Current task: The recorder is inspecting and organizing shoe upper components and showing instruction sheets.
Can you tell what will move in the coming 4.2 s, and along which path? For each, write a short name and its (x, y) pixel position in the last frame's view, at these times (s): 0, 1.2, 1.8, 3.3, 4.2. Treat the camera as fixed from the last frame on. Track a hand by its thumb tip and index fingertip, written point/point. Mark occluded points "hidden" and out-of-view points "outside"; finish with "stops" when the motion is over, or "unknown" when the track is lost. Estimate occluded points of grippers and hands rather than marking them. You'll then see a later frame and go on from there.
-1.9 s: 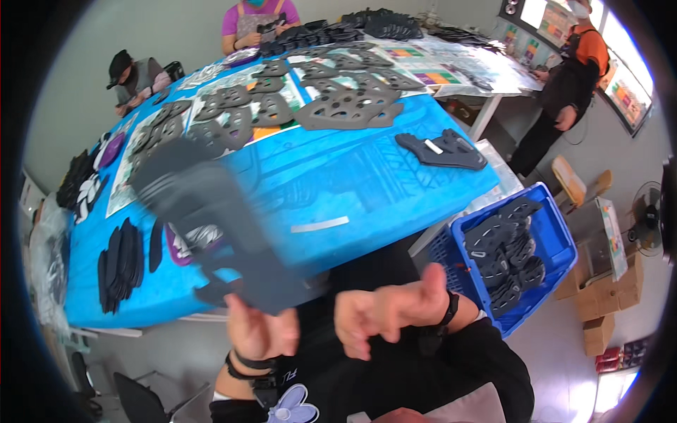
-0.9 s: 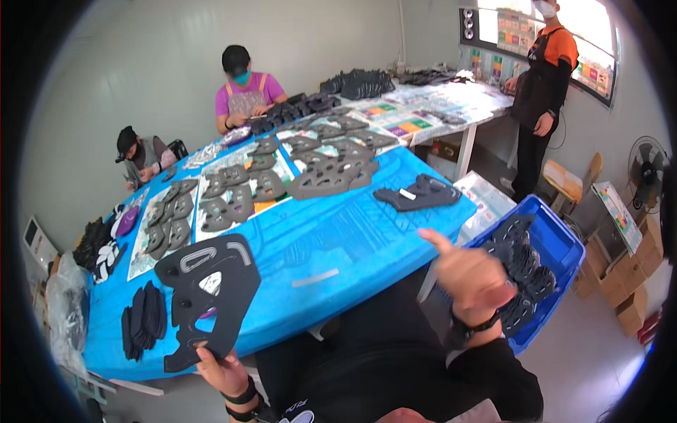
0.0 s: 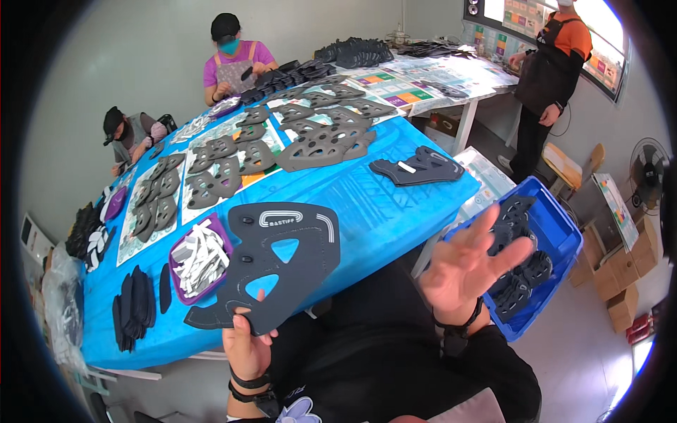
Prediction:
black shoe upper panel with cutouts and logo: (273, 269) (203, 269) (195, 274) (188, 281) (157, 287)
left hand: (232, 313)/(253, 313) (188, 312)/(201, 300) (184, 318)/(200, 308) (176, 324)/(192, 319) (172, 340)/(173, 324)
right hand: (505, 226)/(488, 244) (376, 308)/(379, 296) (386, 304)/(391, 301) (317, 331)/(316, 328) (346, 346)/(265, 228)

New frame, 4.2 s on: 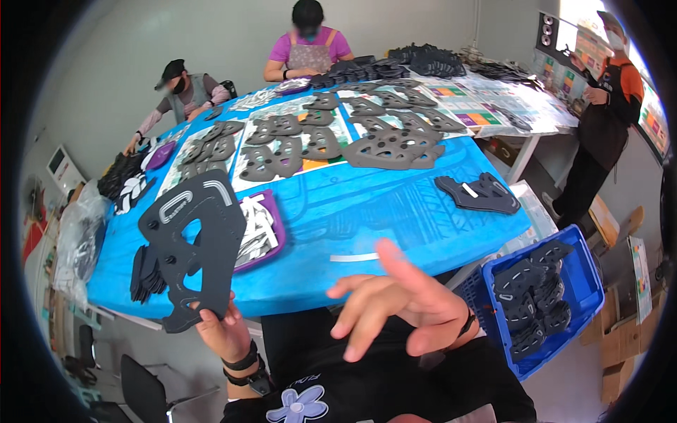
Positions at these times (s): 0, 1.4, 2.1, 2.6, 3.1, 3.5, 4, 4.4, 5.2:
black shoe upper panel with cutouts and logo: (197, 254) (133, 277) (237, 240) (350, 289) (346, 292) (345, 292) (344, 293) (282, 256) (282, 254)
left hand: (199, 311)/(205, 295) (167, 333)/(173, 315) (238, 291)/(251, 274) (303, 309)/(309, 296) (303, 313)/(308, 301) (302, 310)/(308, 299) (303, 313)/(308, 305) (259, 293)/(274, 291) (259, 295)/(270, 287)
right hand: (417, 363)/(367, 233) (413, 296)/(359, 349) (450, 277)/(422, 241) (385, 303)/(371, 278) (381, 299)/(380, 272) (384, 300)/(383, 271) (381, 301)/(379, 271) (435, 339)/(409, 266) (510, 320)/(447, 364)

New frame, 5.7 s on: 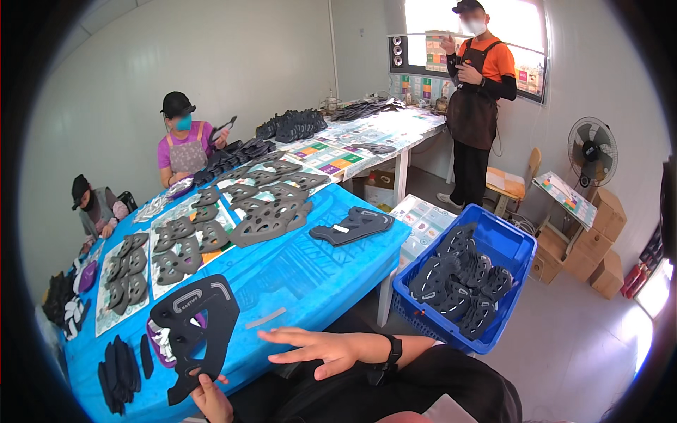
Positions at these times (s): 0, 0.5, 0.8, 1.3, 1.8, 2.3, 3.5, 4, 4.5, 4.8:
black shoe upper panel with cutouts and logo: (203, 334) (204, 334) (209, 334) (214, 337) (262, 360) (267, 358) (204, 325) (184, 295) (171, 320) (182, 329)
left hand: (200, 373)/(207, 366) (201, 371)/(212, 367) (205, 371)/(220, 371) (206, 374)/(214, 369) (234, 382)/(243, 379) (241, 381)/(249, 377) (213, 369)/(209, 357) (193, 347)/(187, 330) (186, 369)/(179, 354) (194, 372)/(187, 357)
right hand: (322, 378)/(271, 357) (386, 269)/(373, 316) (333, 314)/(338, 350) (309, 349)/(315, 367) (303, 337)/(303, 350) (302, 360)/(291, 356) (294, 312)/(293, 291) (261, 367)/(248, 367) (375, 279)/(327, 231) (391, 277)/(306, 273)

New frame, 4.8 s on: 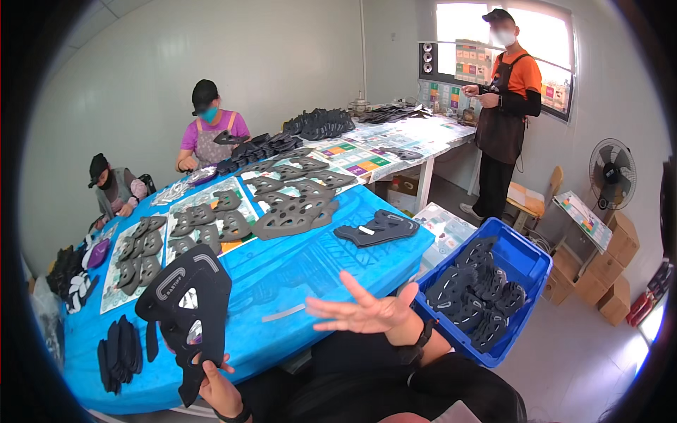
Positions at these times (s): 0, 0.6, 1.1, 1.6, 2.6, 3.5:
black shoe upper panel with cutouts and logo: (196, 315) (263, 336) (255, 329) (243, 319) (237, 309) (233, 316)
left hand: (203, 360)/(197, 344) (239, 366)/(239, 354) (236, 367)/(239, 358) (228, 362)/(231, 352) (223, 353)/(236, 356) (224, 356)/(239, 360)
right hand: (419, 282)/(336, 271) (333, 377)/(299, 330) (509, 358)/(447, 384) (385, 361)/(372, 306) (334, 313)/(320, 292) (296, 335)/(280, 283)

